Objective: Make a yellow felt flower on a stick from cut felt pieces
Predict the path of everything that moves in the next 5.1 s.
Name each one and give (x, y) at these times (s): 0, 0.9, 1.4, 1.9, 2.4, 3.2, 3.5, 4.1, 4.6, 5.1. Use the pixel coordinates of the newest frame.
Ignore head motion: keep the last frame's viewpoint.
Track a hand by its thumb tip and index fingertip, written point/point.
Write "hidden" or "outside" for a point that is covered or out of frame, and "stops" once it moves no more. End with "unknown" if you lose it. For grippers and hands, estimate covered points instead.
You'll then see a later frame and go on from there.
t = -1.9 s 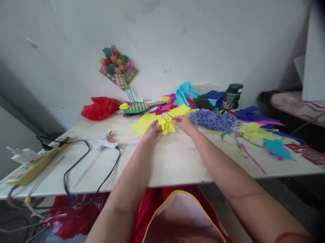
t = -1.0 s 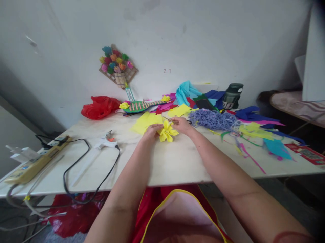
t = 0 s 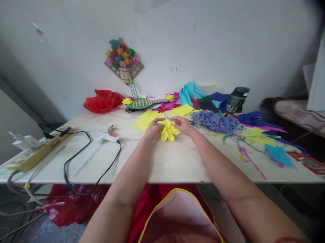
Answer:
left hand: (165, 126)/(165, 120) (167, 126)/(164, 124) (167, 126)/(164, 123) (168, 124)/(163, 124) (169, 124)/(163, 124) (171, 124)/(165, 124) (171, 125)/(166, 125) (170, 127)/(167, 126) stops

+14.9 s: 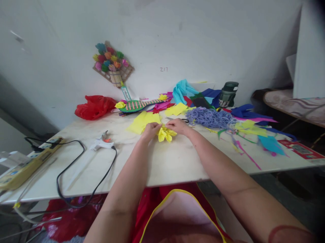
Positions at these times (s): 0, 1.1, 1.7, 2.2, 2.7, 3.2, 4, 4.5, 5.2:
left hand: (165, 124)/(158, 130) (166, 127)/(161, 130) (165, 127)/(162, 129) (165, 125)/(162, 129) (166, 125)/(161, 130) (164, 123)/(162, 125) (161, 126)/(161, 125) (157, 124)/(161, 124) (156, 122)/(159, 123)

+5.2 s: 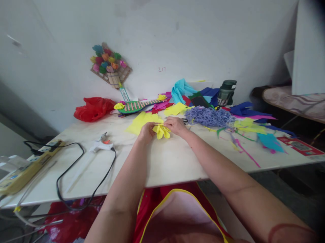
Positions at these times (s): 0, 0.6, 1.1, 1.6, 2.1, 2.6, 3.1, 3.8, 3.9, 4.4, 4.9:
left hand: (155, 123)/(158, 123) (156, 122)/(157, 124) (160, 122)/(158, 127) (162, 124)/(159, 129) (164, 127)/(160, 129) (163, 127)/(160, 129) (161, 126)/(160, 127) (155, 119)/(160, 124) (156, 119)/(160, 124) (159, 121)/(160, 126) (159, 121)/(159, 127)

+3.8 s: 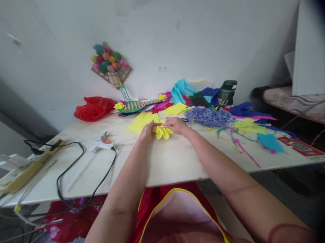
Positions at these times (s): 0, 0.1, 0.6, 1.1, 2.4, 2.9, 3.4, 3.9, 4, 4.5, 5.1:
thin wooden stick: (164, 123) (163, 123) (164, 125) (163, 126) (164, 125) (165, 125) (165, 124) (165, 125) (166, 125) (178, 123) (166, 127)
left hand: (155, 119)/(160, 124) (156, 119)/(160, 124) (159, 121)/(161, 126) (160, 121)/(159, 126) (161, 125)/(161, 127) (163, 124)/(162, 129) (162, 124)/(161, 129) (164, 125)/(162, 129) (164, 126)/(163, 130) (162, 125)/(161, 129) (166, 128)/(163, 131)

